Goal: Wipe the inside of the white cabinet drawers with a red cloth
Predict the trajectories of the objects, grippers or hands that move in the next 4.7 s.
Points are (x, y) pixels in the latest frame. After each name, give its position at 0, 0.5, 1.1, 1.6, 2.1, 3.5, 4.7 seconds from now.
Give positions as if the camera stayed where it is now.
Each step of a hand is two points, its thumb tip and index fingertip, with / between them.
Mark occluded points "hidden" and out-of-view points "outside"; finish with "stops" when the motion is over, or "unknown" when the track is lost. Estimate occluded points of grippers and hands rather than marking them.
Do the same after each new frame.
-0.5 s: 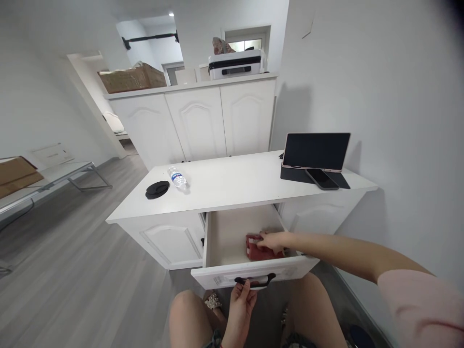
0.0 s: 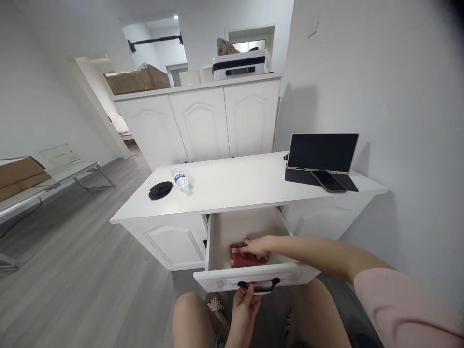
red patterned cloth: (244, 256) (234, 220) (259, 224) (283, 233) hidden hidden (285, 245)
white drawer with black handle: (254, 263) (253, 260) (252, 251) (251, 241) stops
left hand: (251, 285)/(250, 292) (250, 281)/(250, 289) (249, 266)/(247, 272) (246, 251)/(244, 258) (240, 254)/(242, 248) (239, 265)/(245, 263) (245, 256)/(245, 256)
right hand: (260, 260)/(244, 258) (239, 226)/(234, 220) (272, 234)/(257, 220) (283, 249)/(281, 231) unknown

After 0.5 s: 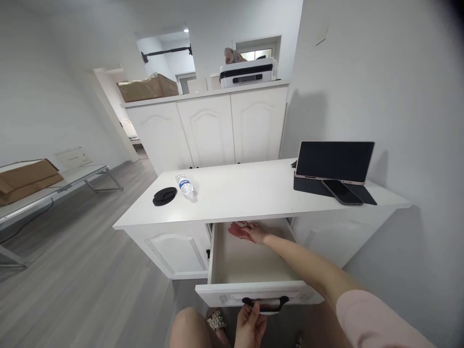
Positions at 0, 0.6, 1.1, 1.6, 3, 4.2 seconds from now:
red patterned cloth: (239, 230) (267, 239) (294, 249) hidden hidden (295, 263)
white drawer with black handle: (260, 276) (258, 267) (257, 255) stops
left hand: (257, 302)/(256, 311) (255, 284)/(253, 290) (252, 266)/(250, 274) (245, 270)/(247, 262) (245, 282)/(251, 280) (251, 272)/(251, 272)
right hand: (245, 237)/(239, 229) (282, 251)/(265, 234) (293, 266)/(291, 247) unknown

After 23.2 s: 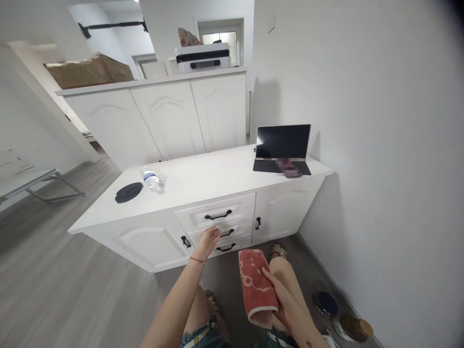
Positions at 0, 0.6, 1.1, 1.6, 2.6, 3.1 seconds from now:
white drawer with black handle: (217, 213) (218, 216) (220, 233) (222, 243) (221, 254) (221, 254)
left hand: (215, 227)/(214, 226) (217, 220)/(215, 220) (220, 242)/(218, 243) (221, 255)/(220, 256) (224, 267)/(221, 269) (222, 267)/(222, 270)

